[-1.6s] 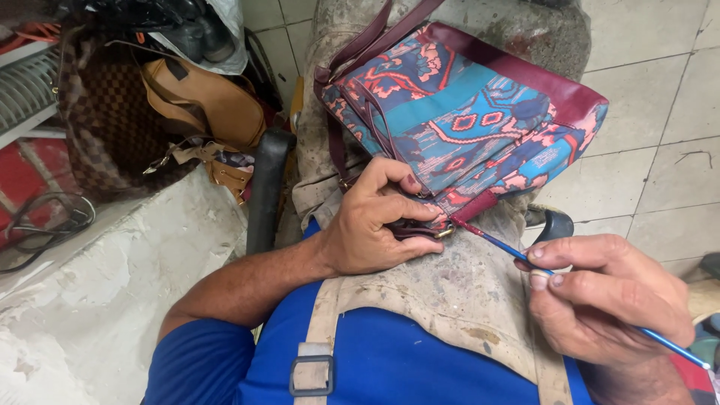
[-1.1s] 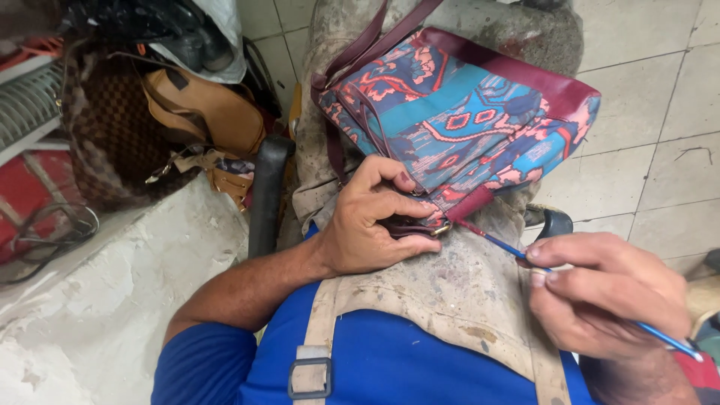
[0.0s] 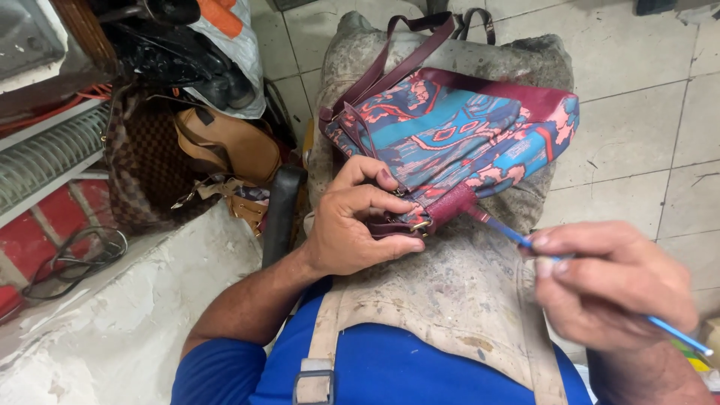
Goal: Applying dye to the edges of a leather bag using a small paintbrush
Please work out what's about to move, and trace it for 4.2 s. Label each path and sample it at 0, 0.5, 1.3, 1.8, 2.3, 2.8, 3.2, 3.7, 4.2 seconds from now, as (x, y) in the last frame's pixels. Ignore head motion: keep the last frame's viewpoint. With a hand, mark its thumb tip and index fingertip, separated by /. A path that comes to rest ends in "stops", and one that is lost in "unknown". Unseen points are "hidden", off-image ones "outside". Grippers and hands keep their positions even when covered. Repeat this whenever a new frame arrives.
blue and pink patterned handbag with burgundy trim: (452, 137) (449, 134) (424, 111) (419, 101) (426, 107) (431, 108) stops
small blue paintbrush: (587, 279) (565, 283) (546, 240) (455, 224) (540, 224) (544, 219) (548, 249) (584, 235) (587, 230)
left hand: (421, 245)/(410, 206) (421, 244)/(409, 204) (400, 197)/(378, 158) (390, 173)/(370, 141) (391, 182)/(371, 150) (396, 192)/(375, 157) (398, 193)/(375, 157) (400, 199)/(377, 163) (401, 206)/(379, 169)
right hand: (538, 266)/(559, 273) (528, 276)/(545, 276) (528, 242)/(552, 249) (442, 255)/(455, 253) (513, 228)/(533, 228) (513, 224)/(530, 223) (513, 226)/(537, 237) (534, 208)/(561, 218) (545, 210)/(569, 221)

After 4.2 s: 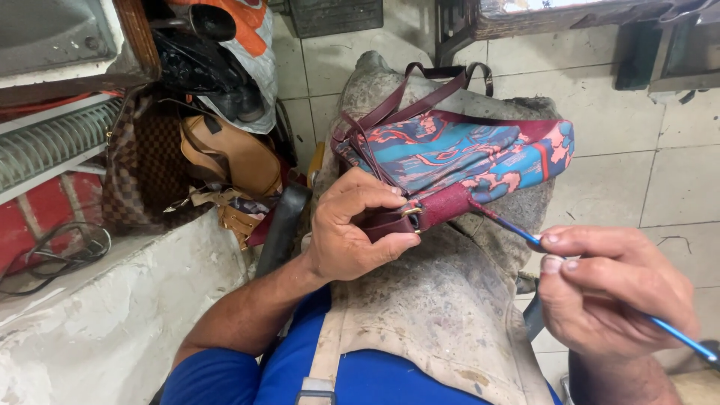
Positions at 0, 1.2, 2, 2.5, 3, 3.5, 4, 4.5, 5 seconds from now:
blue and pink patterned handbag with burgundy trim: (457, 158) (460, 149) (434, 131) (373, 172) (377, 252) (389, 264) (392, 256) (400, 254) (403, 257)
small blue paintbrush: (589, 279) (620, 279) outside outside outside (690, 259) (694, 251) (670, 279) (691, 274)
left hand: (417, 238)/(402, 203) (410, 224)/(394, 185) (373, 191)/(368, 146) (171, 121)/(226, 59) (465, 122)/(462, 136) (494, 152)/(490, 156) (506, 145)/(492, 156) (515, 150)/(496, 153) (527, 158)/(511, 160)
right hand: (552, 257)/(573, 269) (596, 259)/(621, 277) outside outside outside (686, 264)/outside (685, 264)/outside (670, 289)/(715, 294) (686, 282)/outside

